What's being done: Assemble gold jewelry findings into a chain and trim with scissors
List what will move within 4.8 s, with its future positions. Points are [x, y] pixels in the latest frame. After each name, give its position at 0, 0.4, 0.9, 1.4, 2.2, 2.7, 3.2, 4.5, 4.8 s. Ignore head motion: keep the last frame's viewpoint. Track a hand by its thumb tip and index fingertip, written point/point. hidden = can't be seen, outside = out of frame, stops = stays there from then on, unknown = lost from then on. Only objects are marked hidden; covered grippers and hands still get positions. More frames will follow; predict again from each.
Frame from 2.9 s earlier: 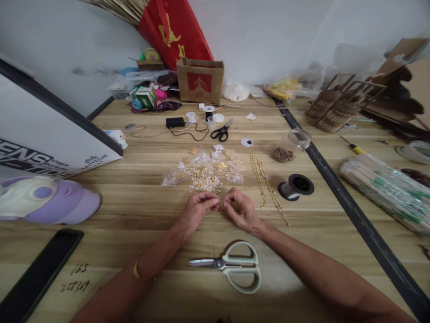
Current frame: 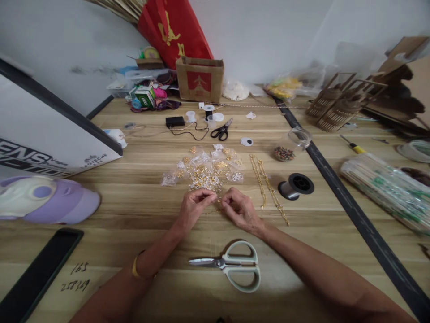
left hand: [217, 197]/[217, 201] [214, 195]/[215, 198] [220, 202]/[218, 206] [220, 201]/[219, 204] [228, 210]/[221, 219] unknown
right hand: [224, 204]/[223, 206] [229, 199]/[226, 206] [238, 188]/[230, 194] [221, 206]/[222, 206] [231, 190]/[232, 193] [231, 190]/[230, 191] [234, 185]/[234, 187] [237, 181]/[237, 187] [235, 182]/[236, 188]

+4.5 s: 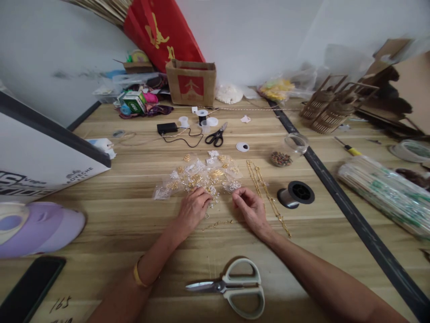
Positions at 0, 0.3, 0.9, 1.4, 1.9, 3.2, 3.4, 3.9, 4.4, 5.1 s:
thin strand with gold beads: [219, 223] [219, 224] [219, 225] [219, 225] [215, 226] [210, 227] [210, 227] [210, 228] [213, 226] [214, 226]
left hand: [210, 200]/[212, 201] [212, 200]/[214, 202] [208, 198]/[210, 198] [211, 198]/[213, 198] [219, 209]/[221, 211] [210, 205]/[211, 209] [204, 199]/[205, 203] [202, 192]/[203, 194] [225, 183]/[227, 185] [226, 183]/[228, 186]
right hand: [234, 195]/[235, 201] [233, 196]/[234, 201] [233, 197]/[234, 202] [230, 201]/[231, 205] [224, 211]/[225, 214] stops

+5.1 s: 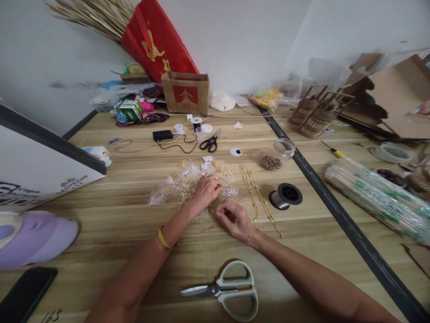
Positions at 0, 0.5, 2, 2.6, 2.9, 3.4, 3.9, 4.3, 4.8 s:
left hand: [220, 188]/[222, 190] [217, 188]/[218, 193] [207, 216]/[209, 213] [207, 216]/[208, 213] [206, 215]/[208, 213] [206, 216]/[209, 212] [208, 218]/[210, 215] stops

